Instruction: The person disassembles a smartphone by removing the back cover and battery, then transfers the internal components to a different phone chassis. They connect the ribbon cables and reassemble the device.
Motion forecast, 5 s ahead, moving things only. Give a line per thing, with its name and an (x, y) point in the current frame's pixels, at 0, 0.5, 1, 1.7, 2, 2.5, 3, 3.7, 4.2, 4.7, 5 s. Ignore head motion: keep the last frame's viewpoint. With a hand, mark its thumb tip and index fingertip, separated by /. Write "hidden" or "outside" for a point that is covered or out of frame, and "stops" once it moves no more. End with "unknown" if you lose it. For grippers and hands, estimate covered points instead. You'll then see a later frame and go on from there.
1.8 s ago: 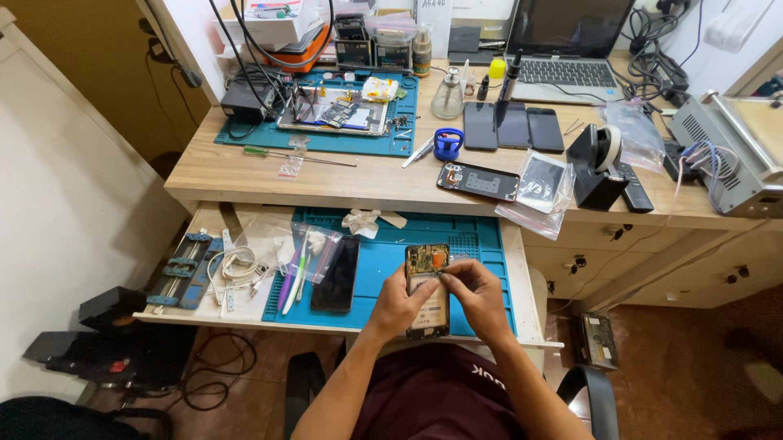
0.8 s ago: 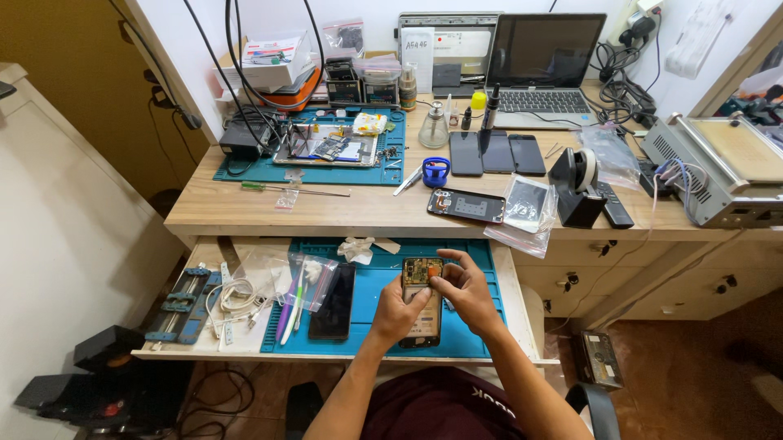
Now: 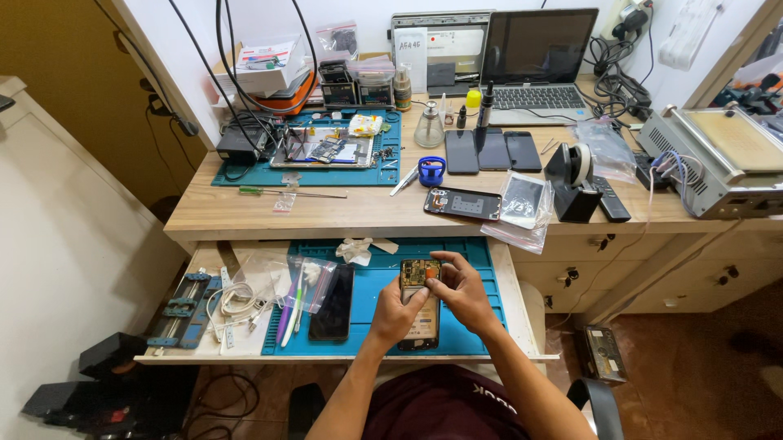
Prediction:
opened smartphone with exposed board and battery: (420, 304) (418, 305) (422, 306) (422, 308) (423, 309) (423, 311) (423, 313) (417, 283) (366, 306) (338, 314) (337, 318)
left hand: (424, 290)/(429, 286) (423, 291)/(430, 283) (429, 292)/(431, 289) (426, 294)/(431, 292) (426, 294)/(433, 290) (424, 296)/(432, 287) (425, 300)/(433, 290) (377, 270)/(404, 259) (339, 275)/(348, 278) (309, 285)/(319, 289) (312, 290)/(320, 293)
right hand: (428, 280)/(429, 250) (433, 285)/(432, 254) (430, 283)/(432, 253) (431, 284)/(432, 258) (431, 285)/(432, 259) (431, 286)/(423, 259) (432, 288)/(425, 265) (415, 322)/(421, 276) (449, 288)/(432, 283) (419, 268)/(412, 268) (412, 260)/(407, 256)

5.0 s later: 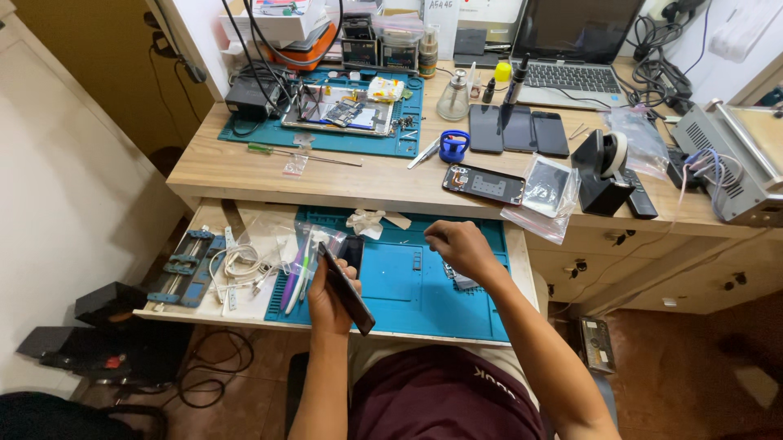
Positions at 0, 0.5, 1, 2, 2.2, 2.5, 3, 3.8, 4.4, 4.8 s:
opened smartphone with exposed board and battery: (346, 290) (351, 294) (357, 293) (360, 291) (360, 291) (370, 285) (389, 286) (386, 287) (396, 284) (427, 271)
metal tweezers: (427, 152) (427, 152) (427, 152) (405, 177) (408, 170) (428, 203) (456, 214) (467, 216) (437, 305) (467, 291)
left hand: (322, 259)/(331, 263) (325, 259)/(336, 262) (334, 256)/(346, 265) (341, 256)/(355, 257) (341, 255)/(355, 257) (360, 249)/(380, 241) (372, 255)/(396, 233) (367, 258)/(402, 234) (368, 248)/(403, 230) (394, 248)/(407, 248)
right hand: (430, 237)/(424, 233) (428, 186)/(424, 181) (419, 176)/(408, 158) (407, 176)/(409, 175) (410, 175)/(407, 166) (431, 205)/(420, 198) (461, 221)/(447, 214) (470, 221)/(458, 206) (417, 310)/(424, 276) (444, 296)/(449, 270)

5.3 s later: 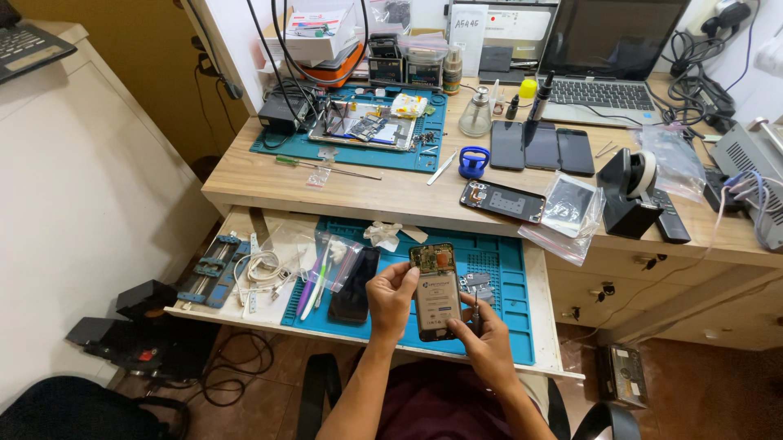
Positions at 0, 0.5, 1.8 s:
opened smartphone with exposed board and battery: (436, 292) (434, 293) (424, 304)
left hand: (416, 270)/(421, 266) (415, 274)/(419, 269) (400, 263)/(424, 277)
right hand: (450, 320)/(457, 295) (449, 322)/(455, 296) (468, 321)/(472, 303)

